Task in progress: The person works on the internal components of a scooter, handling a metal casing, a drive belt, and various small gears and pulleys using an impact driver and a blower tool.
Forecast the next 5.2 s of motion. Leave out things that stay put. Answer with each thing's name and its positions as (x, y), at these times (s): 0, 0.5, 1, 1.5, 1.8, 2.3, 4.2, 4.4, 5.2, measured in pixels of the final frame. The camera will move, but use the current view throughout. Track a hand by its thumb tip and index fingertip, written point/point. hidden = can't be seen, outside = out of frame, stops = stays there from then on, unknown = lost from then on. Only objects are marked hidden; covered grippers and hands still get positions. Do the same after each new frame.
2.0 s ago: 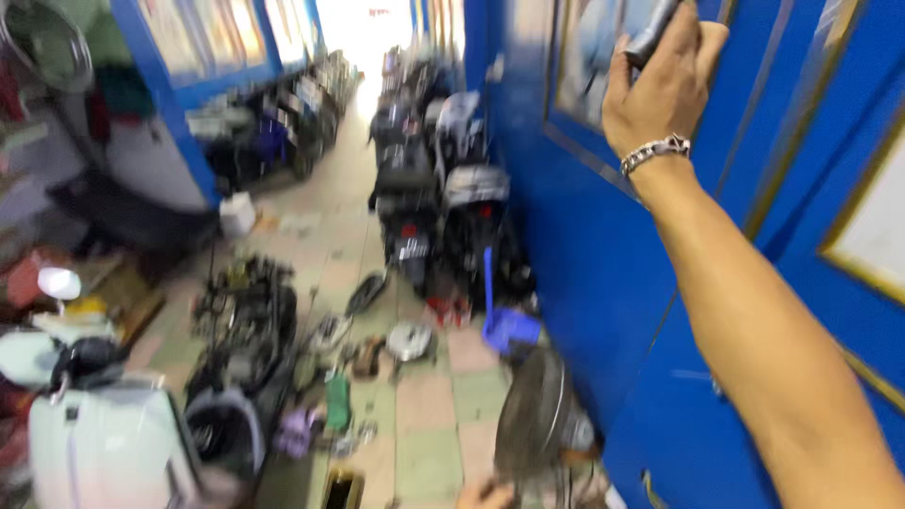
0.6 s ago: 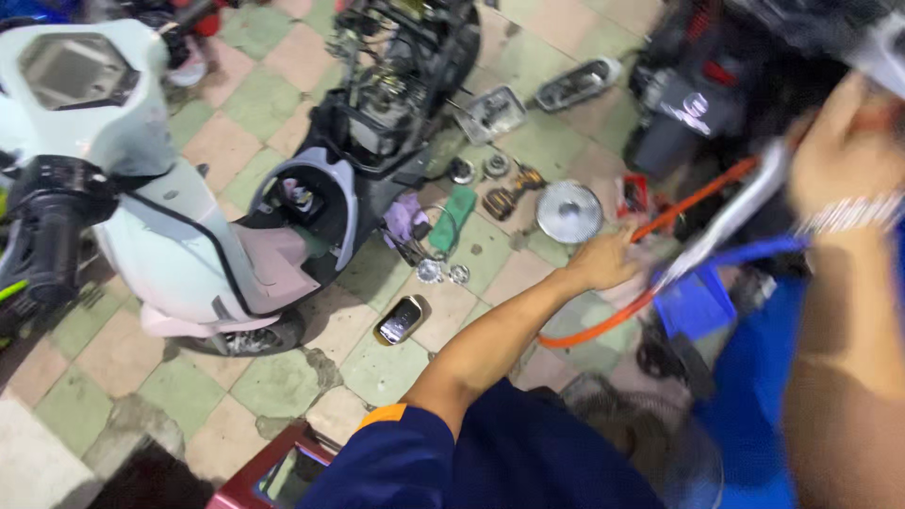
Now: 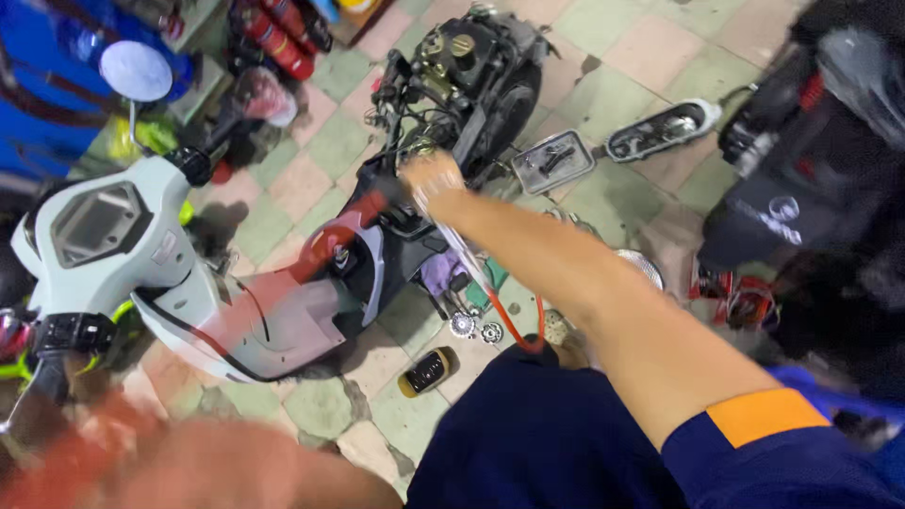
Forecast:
metal air blow gun: (447, 230) (483, 240) (505, 220) (539, 236) (523, 249) (498, 282) (523, 192) (509, 201) (482, 214)
orange air hose: (520, 339) (400, 249) (427, 243) (483, 276) (488, 298) (511, 281) (491, 280) (482, 281) (490, 290)
left hand: (175, 375)/(153, 354) (360, 261)/(364, 255) (434, 218)/(433, 226) (495, 254)/(497, 263) (507, 289)/(504, 294) (527, 292)/(517, 288) unknown
right hand: (407, 181)/(405, 176) (450, 216)/(451, 217) (486, 211)/(495, 207) (523, 232)/(530, 229) (509, 270)/(505, 264) (504, 309)/(499, 301) (518, 209)/(518, 198) (498, 211)/(494, 199) (472, 211)/(471, 212)

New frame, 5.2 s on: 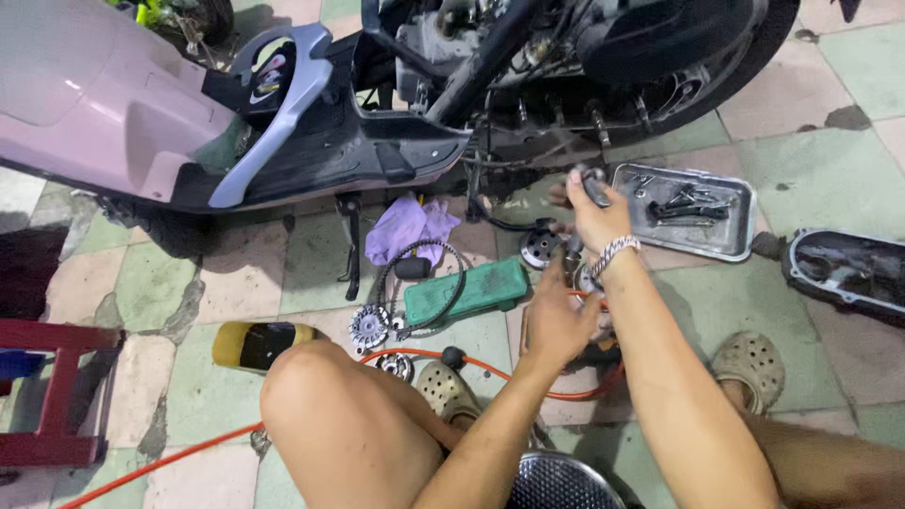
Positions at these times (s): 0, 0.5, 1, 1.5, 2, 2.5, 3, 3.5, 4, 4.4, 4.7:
metal air blow gun: (591, 195) (576, 162) (604, 177) (629, 163) (671, 154) (669, 158) (718, 149) (734, 123) (736, 122) (699, 119) (650, 118)
orange air hose: (495, 370) (494, 352) (494, 357) (497, 367) (496, 374) (500, 372) (501, 372) (501, 370) (500, 364) (500, 359) (495, 359)
left hand: (592, 288)/(556, 255) (571, 276)/(565, 278) (582, 274)/(578, 281) (587, 260)/(587, 277) (602, 273)/(595, 266) (597, 279)/(587, 265) (617, 279)/(602, 252) (635, 268)/(621, 241) (631, 263)/(614, 240) (603, 259)/(597, 251) (603, 265)/(596, 258)
right hand: (576, 170)/(568, 178) (560, 134)/(566, 157) (589, 158)/(592, 175) (625, 133)/(617, 168) (666, 121)/(648, 158) (663, 126)/(658, 146) (722, 119)/(703, 154) (733, 99)/(723, 128) (740, 93)/(724, 126) (701, 88)/(692, 116) (640, 92)/(640, 119)

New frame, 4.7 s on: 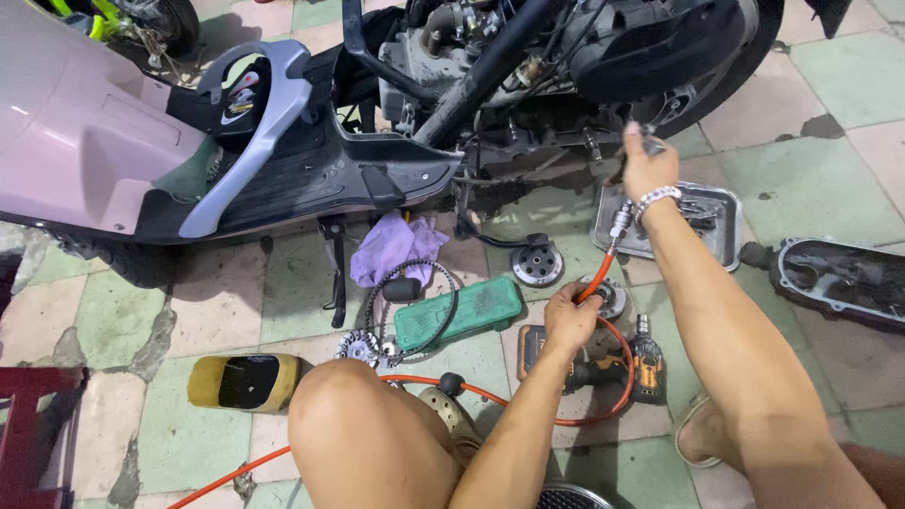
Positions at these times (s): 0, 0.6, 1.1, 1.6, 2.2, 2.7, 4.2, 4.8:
metal air blow gun: (643, 148) (617, 150) (617, 162) (607, 191) (551, 184) (505, 172) (570, 155) (581, 161)
left hand: (598, 297)/(591, 288) (598, 300)/(592, 292) (627, 328)/(615, 312) (587, 311)/(580, 302) (569, 296)/(568, 296) (542, 271)/(538, 265) (572, 276)/(565, 262) (570, 269)/(561, 263)
right hand: (633, 123)/(632, 148) (602, 133)/(614, 148) (594, 148)/(601, 171) (598, 166)/(593, 195) (529, 168)/(535, 194) (489, 160)/(509, 164) (554, 147)/(576, 149) (568, 150)/(581, 151)

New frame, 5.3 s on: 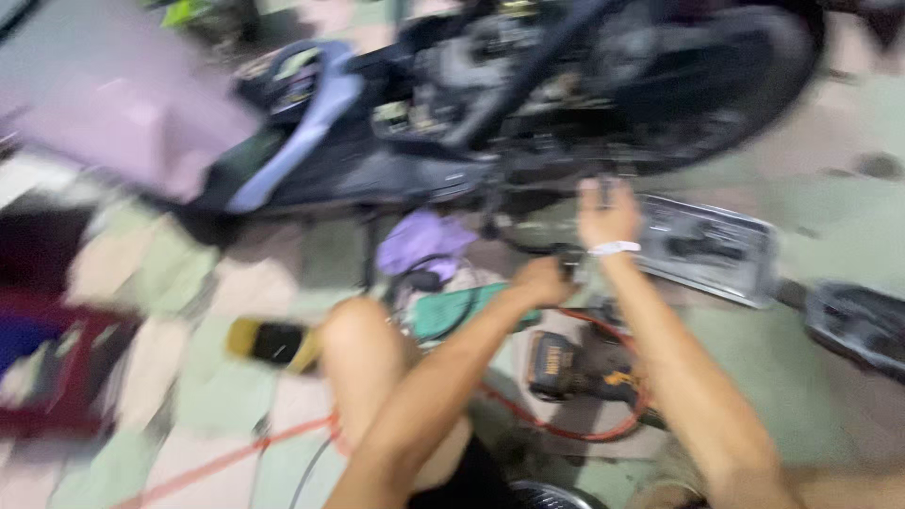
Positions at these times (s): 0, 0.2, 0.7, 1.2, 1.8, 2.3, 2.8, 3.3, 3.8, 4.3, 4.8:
metal air blow gun: (605, 194) (578, 204) (592, 205) (608, 205) (597, 185) (619, 173) (646, 154) (668, 160) (701, 160) (742, 167) (641, 172)
orange air hose: (530, 421) (555, 435) (328, 410) (525, 414) (534, 435) (531, 428) (535, 422) (532, 419) (532, 417) (539, 420) (527, 418)
left hand: (577, 283)/(562, 269) (560, 295)/(554, 277) (571, 295)/(556, 283) (596, 285)/(585, 270) (598, 289)/(583, 254) (595, 287)/(583, 249) (590, 287)/(588, 272) (582, 296)/(582, 278) (582, 298)/(586, 285) (585, 308)/(587, 292) (582, 309)/(585, 297)
right hand: (586, 182)/(603, 179) (550, 191)/(582, 182) (450, 237)/(471, 227) (587, 193)/(599, 197) (581, 175)/(593, 183) (601, 158)/(616, 173) (627, 154)/(640, 157) (643, 147)/(650, 165) (684, 130)/(675, 165) (737, 136)/(715, 166) (637, 140)/(630, 176)

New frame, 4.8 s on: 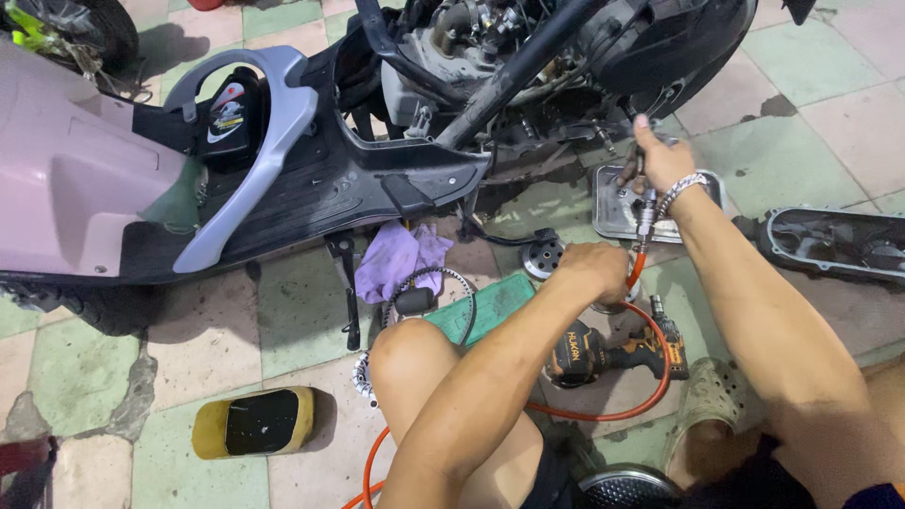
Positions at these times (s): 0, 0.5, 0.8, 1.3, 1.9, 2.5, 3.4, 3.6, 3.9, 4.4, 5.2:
metal air blow gun: (645, 146) (621, 140) (598, 150) (590, 159) (551, 151) (563, 148) (555, 178) (560, 178) (558, 171) (551, 150) (577, 160)
orange air hose: (580, 416) (584, 418) (583, 421) (583, 417) (578, 419) (577, 414) (609, 430) (616, 435) (633, 433) (620, 420) (621, 405)
left hand: (614, 291)/(609, 279) (610, 293)/(613, 275) (609, 292)/(608, 281) (598, 292)/(603, 280) (588, 302)/(595, 289) (593, 301)/(600, 285) (578, 199)/(572, 186) (575, 185)/(566, 178) (577, 156)/(554, 171) (569, 131)/(543, 160) (597, 143)/(567, 161)
right hand: (639, 114)/(633, 152) (592, 122)/(594, 157) (571, 137)/(581, 173) (563, 146)/(572, 177) (536, 148)/(553, 149) (543, 143)/(561, 145) (534, 171)/(547, 179) (555, 182)/(570, 177) (598, 211)/(612, 190) (606, 215)/(616, 191) (609, 219)/(620, 184)

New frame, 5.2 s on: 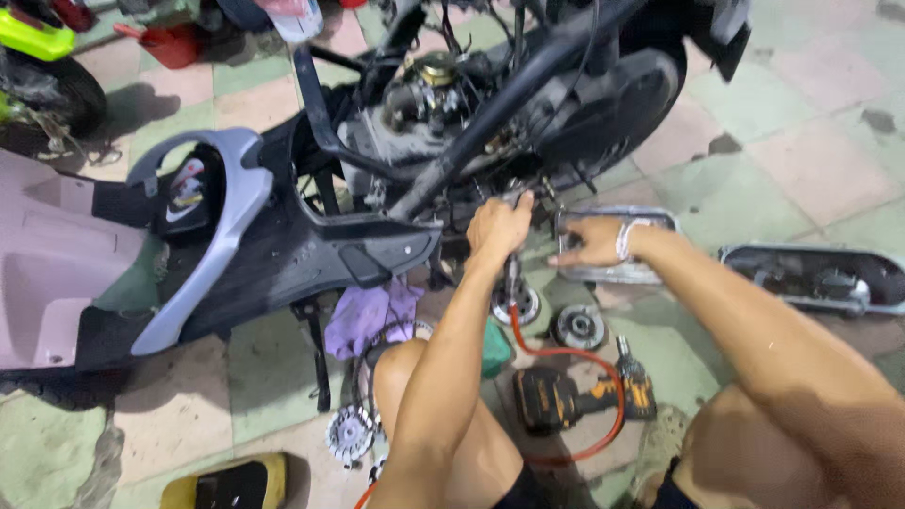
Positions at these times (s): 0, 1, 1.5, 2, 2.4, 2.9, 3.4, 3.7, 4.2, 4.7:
metal air blow gun: (515, 209) (644, 360) (616, 371) (605, 340) (635, 346) (653, 371) (630, 367) (628, 366) (630, 378) (624, 362)
orange air hose: (580, 455) (619, 428) (617, 426) (622, 428) (620, 426) (634, 433) (627, 425) (626, 425) (628, 432) (622, 428)
left hand: (530, 194)/(507, 209) (560, 358)/(533, 319) (568, 359)/(542, 307) (565, 359)/(542, 306) (569, 359)/(560, 302) (581, 341)/(547, 310) (570, 347)/(547, 313) (572, 351)/(544, 313) (567, 353)/(536, 317) (564, 344)/(542, 321)
right hand: (551, 265)/(563, 226) (631, 358)/(642, 341) (603, 372)/(618, 364) (591, 342)/(608, 340) (617, 346)/(632, 345) (637, 364)/(651, 363) (613, 365)/(628, 362) (612, 367)/(623, 364) (614, 378)/(625, 375) (607, 359)/(618, 359)

